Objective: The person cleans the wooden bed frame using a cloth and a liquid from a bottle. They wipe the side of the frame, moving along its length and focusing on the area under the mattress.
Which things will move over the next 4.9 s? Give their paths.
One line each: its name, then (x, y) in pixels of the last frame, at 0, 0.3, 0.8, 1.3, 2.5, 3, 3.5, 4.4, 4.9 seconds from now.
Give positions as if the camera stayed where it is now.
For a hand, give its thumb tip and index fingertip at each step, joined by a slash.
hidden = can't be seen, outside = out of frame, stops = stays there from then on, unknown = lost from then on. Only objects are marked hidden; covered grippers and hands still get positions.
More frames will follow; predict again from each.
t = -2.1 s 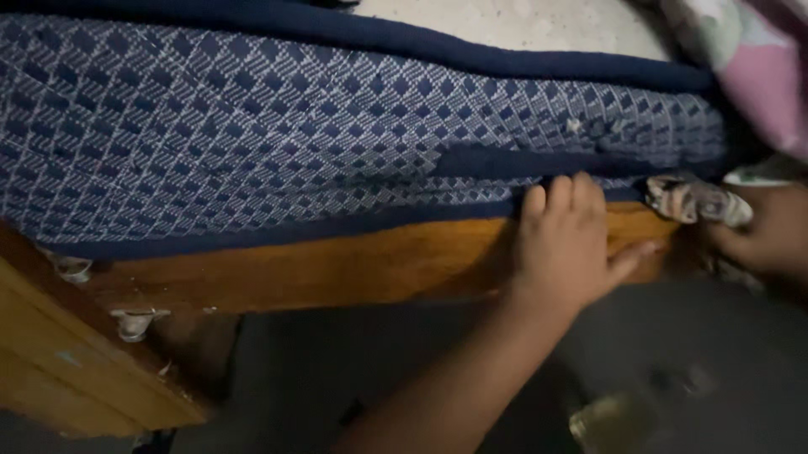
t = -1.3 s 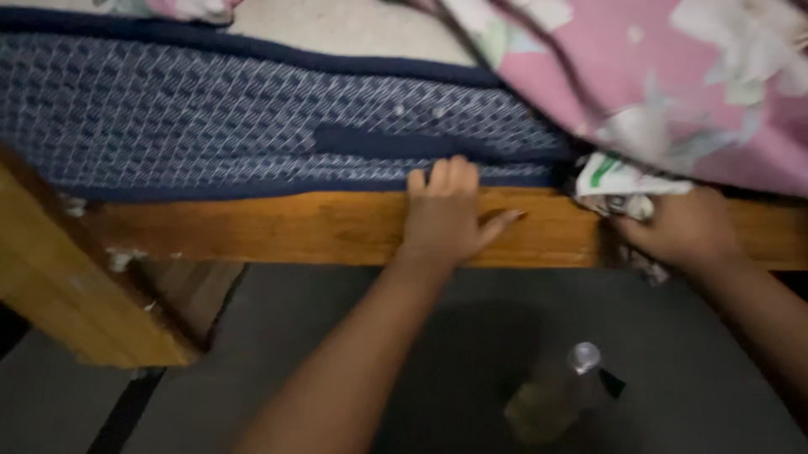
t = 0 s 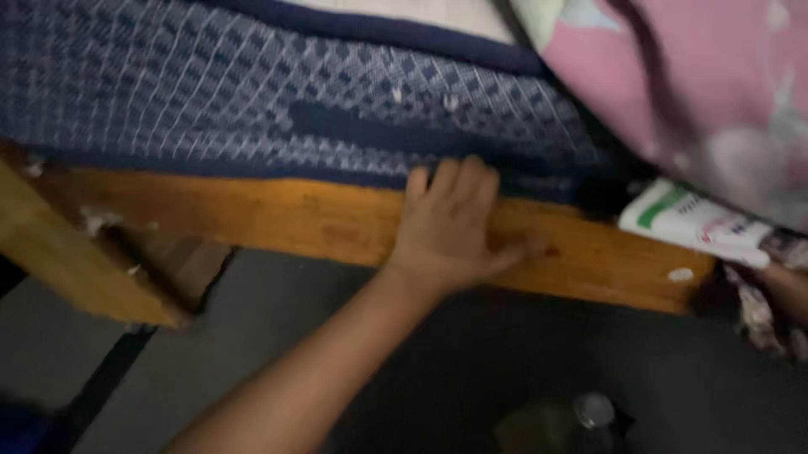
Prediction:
patterned cleaning cloth: hidden (749, 250) (702, 276) (594, 228) (618, 245) (615, 253) outside outside outside
pink and maroon floral bedsheet: (688, 95) (688, 95) (688, 95) (688, 95) (688, 95) (688, 95) (688, 95) (688, 95) outside
left hand: (539, 250)/(488, 180) (558, 182)/(501, 135) (561, 195)/(504, 181) (553, 194)/(500, 173) (553, 193)/(502, 173) (548, 196)/(498, 173) (534, 190)/(490, 175) outside outside

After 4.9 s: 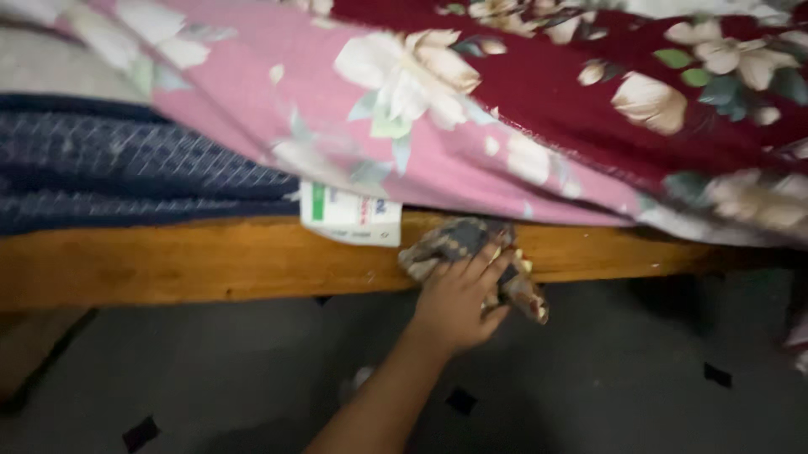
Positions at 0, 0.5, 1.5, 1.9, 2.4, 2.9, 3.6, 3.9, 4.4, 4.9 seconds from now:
patterned cleaning cloth: (470, 255) (461, 263) (430, 264) (516, 264) (469, 258) (432, 265) (521, 253) (518, 248) (506, 240) (438, 246)
pink and maroon floral bedsheet: (492, 120) (475, 126) (452, 133) (452, 133) (452, 133) (452, 133) (442, 116) (402, 101) (318, 71) (318, 71)
left hand: (500, 315)/(501, 252) (483, 310)/(493, 262) (430, 278)/(453, 239) (389, 211)/(378, 202) (400, 190)/(388, 193) (404, 200)/(386, 196) (472, 225)/(498, 189) unknown
right hand: (628, 207)/(646, 188) (480, 87)/(487, 54) (402, 305)/(434, 254) (518, 273)/(558, 237) (426, 290)/(477, 255) (403, 288)/(386, 277) (500, 268)/(514, 235) (498, 266)/(512, 235) (493, 239)/(538, 210) (403, 257)/(413, 221)

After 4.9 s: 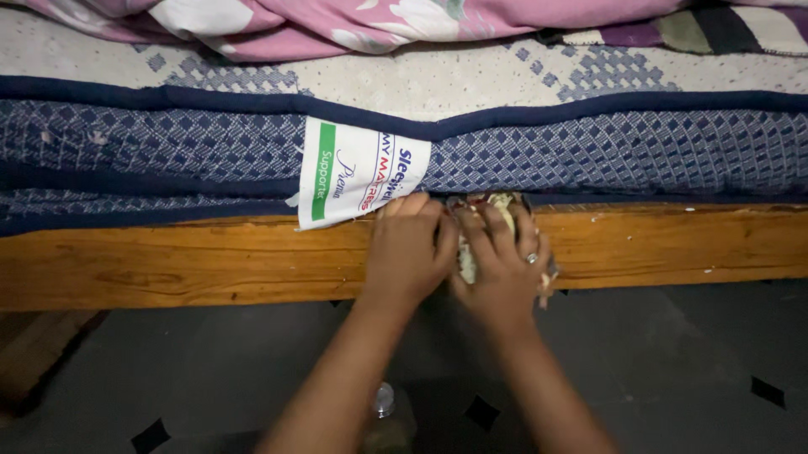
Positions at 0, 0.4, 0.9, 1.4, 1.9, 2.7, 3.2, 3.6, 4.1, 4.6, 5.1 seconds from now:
patterned cleaning cloth: (499, 240) (631, 242) (511, 245) (592, 237) (572, 235) (601, 253) (578, 279) (503, 249) (599, 228) (635, 262) (488, 251)
left hand: (450, 219)/(439, 223) (439, 216)/(432, 218) (444, 216)/(433, 214) (445, 216)/(431, 214) (441, 216)/(430, 212) (443, 215)/(428, 206) (447, 214)/(434, 206) (450, 214)/(435, 212) (445, 214)/(431, 210) (446, 213)/(432, 201) (444, 212)/(429, 214)
right hand: (458, 252)/(471, 212) (623, 230)/(654, 208) (480, 250)/(501, 214) (575, 234)/(605, 209) (550, 232)/(596, 209) (582, 259)/(622, 236) (620, 266)/(608, 253) (465, 268)/(500, 236) (584, 224)/(616, 199) (663, 247)/(687, 248) (445, 279)/(461, 242)

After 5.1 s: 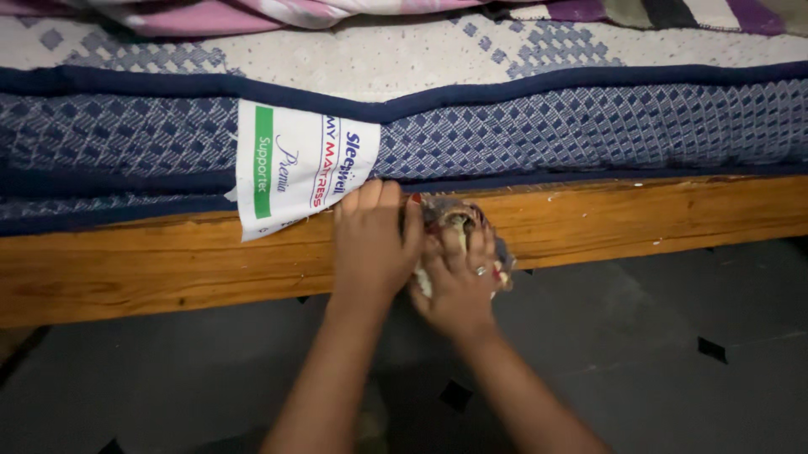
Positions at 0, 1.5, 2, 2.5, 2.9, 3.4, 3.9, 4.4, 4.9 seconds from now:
patterned cleaning cloth: (461, 240) (448, 283) (585, 210) (529, 221) (447, 279) (567, 216) (562, 225) (472, 224) (606, 213)
right hand: (417, 271)/(432, 231) (397, 314)/(388, 287) (576, 213)/(605, 184) (501, 230)/(540, 203) (389, 306)/(382, 277) (553, 221)/(589, 192) (549, 224)/(597, 217) (425, 241)/(441, 200) (597, 202)/(621, 184)

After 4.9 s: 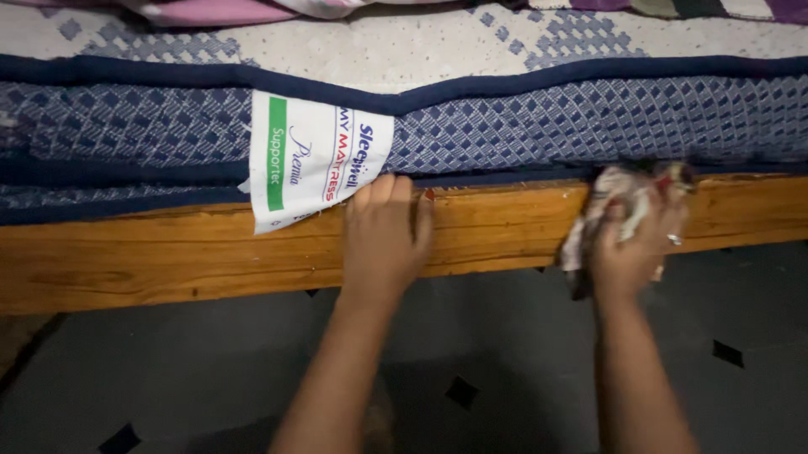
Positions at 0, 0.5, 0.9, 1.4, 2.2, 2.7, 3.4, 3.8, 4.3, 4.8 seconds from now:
patterned cleaning cloth: (625, 214) (529, 222) (488, 227) (637, 214) (499, 227) (512, 241) (546, 227) (515, 251) (537, 231) (532, 233)
right hand: (616, 203)/(642, 185) (501, 212)/(516, 189) (438, 220)/(452, 184) (623, 202)/(630, 191) (473, 203)/(493, 190) (477, 264)/(491, 229) (526, 219)/(565, 185) (487, 269)/(503, 230) (511, 227)/(549, 190) (506, 245)/(529, 205)

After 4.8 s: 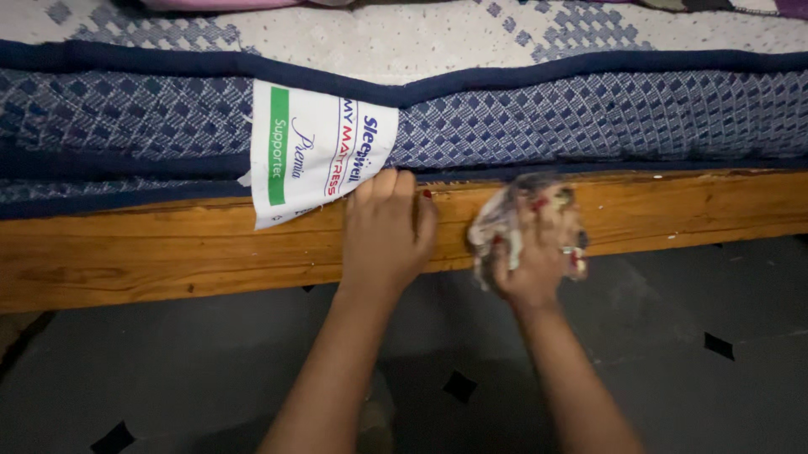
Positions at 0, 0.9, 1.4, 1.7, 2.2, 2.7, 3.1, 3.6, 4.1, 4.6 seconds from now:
patterned cleaning cloth: (526, 227) (470, 258) (481, 252) (489, 222) (579, 219) (488, 233) (568, 222) (637, 255) (512, 265) (491, 270)
right hand: (501, 239)/(524, 199) (433, 282)/(446, 239) (449, 271)/(461, 232) (457, 226)/(467, 181) (571, 211)/(586, 178) (458, 256)/(464, 204) (553, 216)/(579, 184) (680, 238)/(698, 235) (560, 248)/(545, 234) (523, 248)/(568, 259)

